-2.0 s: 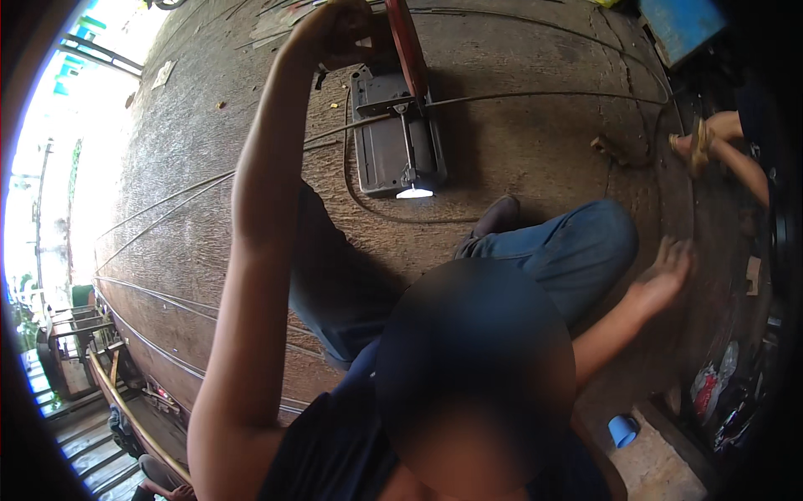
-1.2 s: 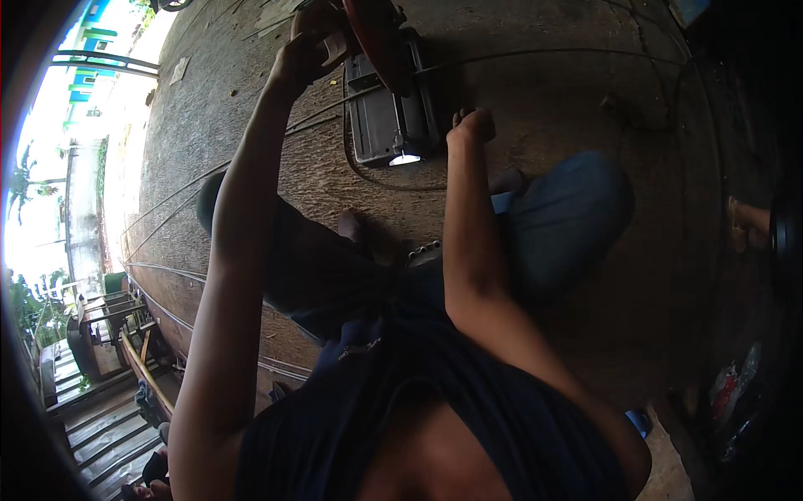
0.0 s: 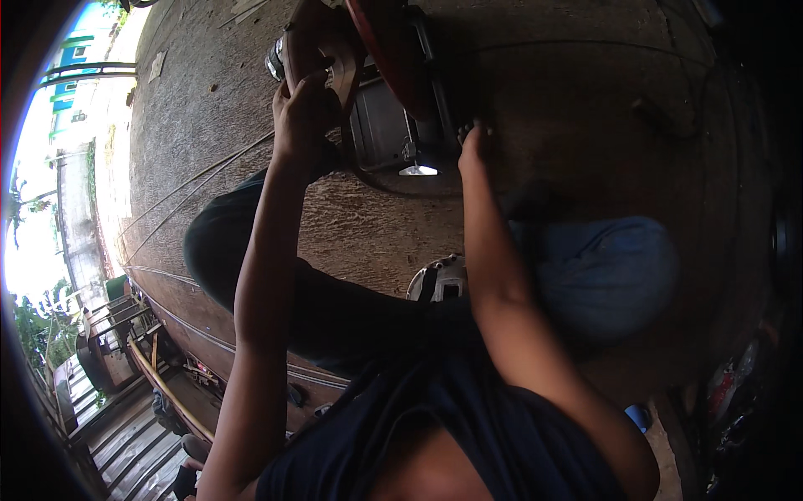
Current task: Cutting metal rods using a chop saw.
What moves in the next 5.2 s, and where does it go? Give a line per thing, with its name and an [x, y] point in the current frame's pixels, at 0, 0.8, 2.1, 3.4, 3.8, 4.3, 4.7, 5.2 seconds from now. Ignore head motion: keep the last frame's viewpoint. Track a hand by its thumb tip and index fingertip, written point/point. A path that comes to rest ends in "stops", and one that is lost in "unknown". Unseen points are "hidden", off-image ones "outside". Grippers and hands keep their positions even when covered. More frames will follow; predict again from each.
left hand: [319, 73]/[327, 75] [317, 100]/[315, 99] [328, 108]/[319, 102] [329, 78]/[333, 72] stops
right hand: [475, 117]/[473, 119] [447, 67]/[452, 67] [441, 69]/[448, 69] [420, 173]/[424, 169] [424, 160]/[424, 163] [412, 155]/[417, 158] [421, 167]/[442, 161] [433, 151]/[422, 143]

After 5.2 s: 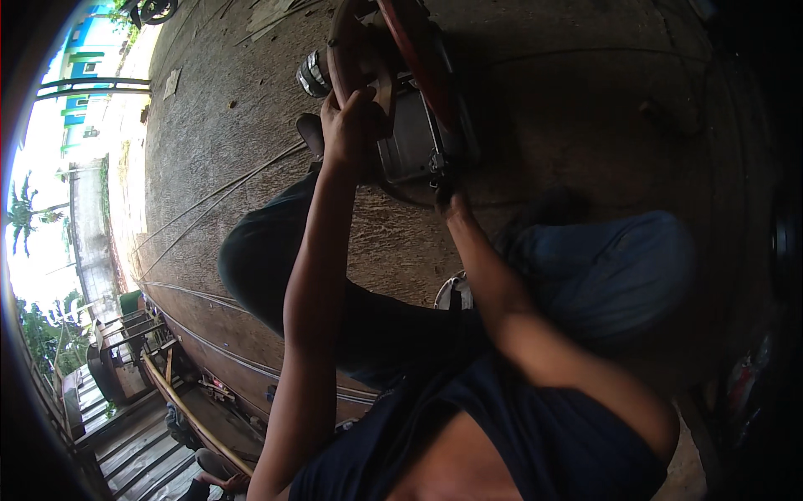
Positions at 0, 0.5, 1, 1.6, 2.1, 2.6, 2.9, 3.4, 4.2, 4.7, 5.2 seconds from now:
chop saw with red blade guard: [398, 63] [404, 63] [401, 59] [396, 68] [375, 19] [390, 17] [384, 21] [390, 15] [383, 42] [392, 39] [393, 40]
metal vise crank handle: [442, 189] [446, 191] [456, 169] [448, 175] hidden hidden hidden hidden hidden hidden hidden
left hand: [367, 88]/[366, 87] [362, 91]/[367, 82] [358, 92]/[361, 90] [360, 82]/[366, 81] [335, 25]/[341, 6] [328, 19]/outside [331, 26]/outside [322, 16]/outside [339, 92]/[338, 78] [361, 90]/[364, 82] [375, 98]/[375, 104]
right hand: [456, 163]/[445, 156] [431, 191]/[459, 177] [432, 179]/[449, 163] [432, 176]/[445, 169] [373, 13]/[399, 1] outside outside outside [397, 56]/[423, 43] [404, 68]/[423, 61] [408, 76]/[423, 65]

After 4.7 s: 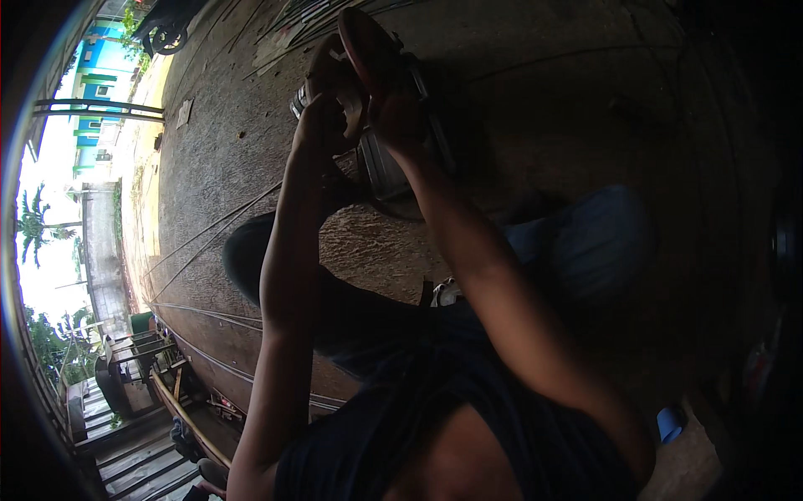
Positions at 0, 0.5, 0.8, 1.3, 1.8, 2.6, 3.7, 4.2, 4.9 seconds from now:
left hand: [344, 118]/[346, 111] [351, 123]/[352, 128] [364, 123]/[356, 125] [358, 120]/[354, 123] [352, 108]/[347, 111] [337, 108]/[347, 120] [345, 110]/[351, 119] [352, 118]/[351, 121] [357, 120]/[356, 125]
right hand: [372, 96]/[389, 89] [379, 103]/[393, 92] [379, 100]/[396, 96] [380, 106]/[397, 106] [379, 104]/[395, 104] stops

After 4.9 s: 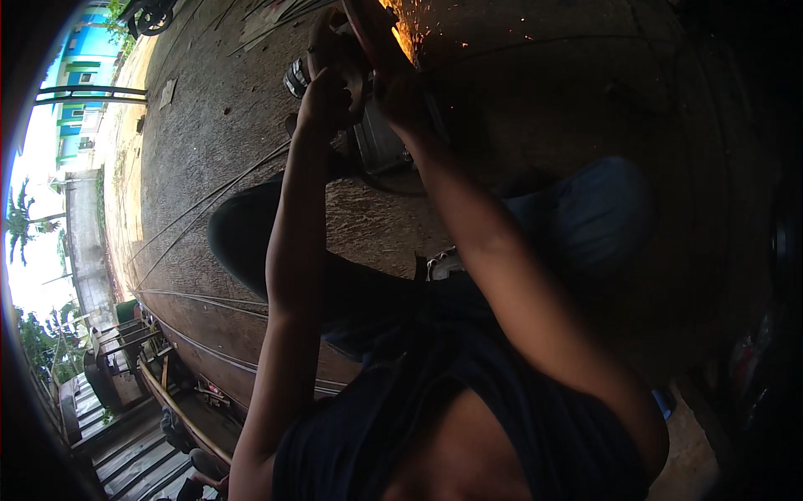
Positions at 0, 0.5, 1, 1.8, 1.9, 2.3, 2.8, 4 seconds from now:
left hand: [353, 87]/[351, 93] [339, 77]/[339, 76] [362, 91]/[356, 88] [339, 72]/[343, 79] stops

